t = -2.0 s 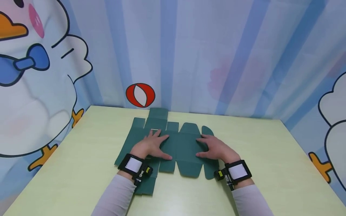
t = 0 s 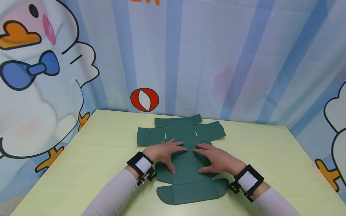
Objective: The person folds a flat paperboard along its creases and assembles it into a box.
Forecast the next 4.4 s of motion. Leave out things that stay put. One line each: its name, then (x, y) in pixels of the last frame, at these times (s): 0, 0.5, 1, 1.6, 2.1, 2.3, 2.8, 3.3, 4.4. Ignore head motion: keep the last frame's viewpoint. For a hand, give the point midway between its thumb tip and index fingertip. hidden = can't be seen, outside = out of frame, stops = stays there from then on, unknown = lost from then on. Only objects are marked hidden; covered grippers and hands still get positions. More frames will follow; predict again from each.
dark green paperboard box blank: (184, 152) (188, 152) (187, 152) (187, 152) (187, 152) (186, 152) (187, 151) (189, 148) (191, 147)
left hand: (181, 157) (180, 156) (179, 161) (172, 138) (166, 129) (166, 129) (164, 124) (165, 118) (167, 123)

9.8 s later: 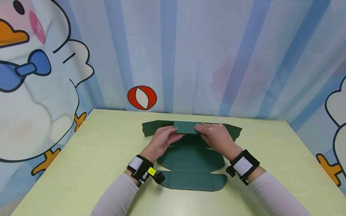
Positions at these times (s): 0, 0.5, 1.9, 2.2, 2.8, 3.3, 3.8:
left hand: (178, 126) (178, 126) (164, 133) (166, 132) (169, 130) (173, 131) (177, 136)

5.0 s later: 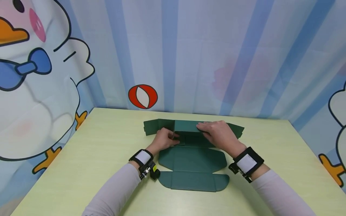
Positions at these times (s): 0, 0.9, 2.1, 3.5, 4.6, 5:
left hand: (175, 140) (171, 128) (161, 122) (170, 130) (174, 130) (178, 133)

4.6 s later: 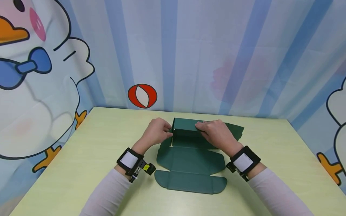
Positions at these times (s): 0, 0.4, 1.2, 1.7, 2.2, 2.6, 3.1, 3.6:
left hand: (173, 130) (177, 132) (176, 128) (178, 126) (179, 124) stops

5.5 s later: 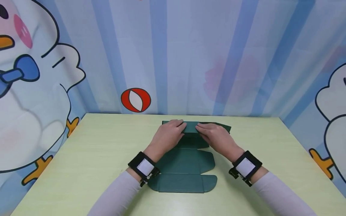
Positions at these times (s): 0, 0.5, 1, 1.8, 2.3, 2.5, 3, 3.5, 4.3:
right hand: (196, 130) (198, 128) (197, 131) (196, 126) (196, 126) (196, 126) (196, 127) (197, 127) (204, 138)

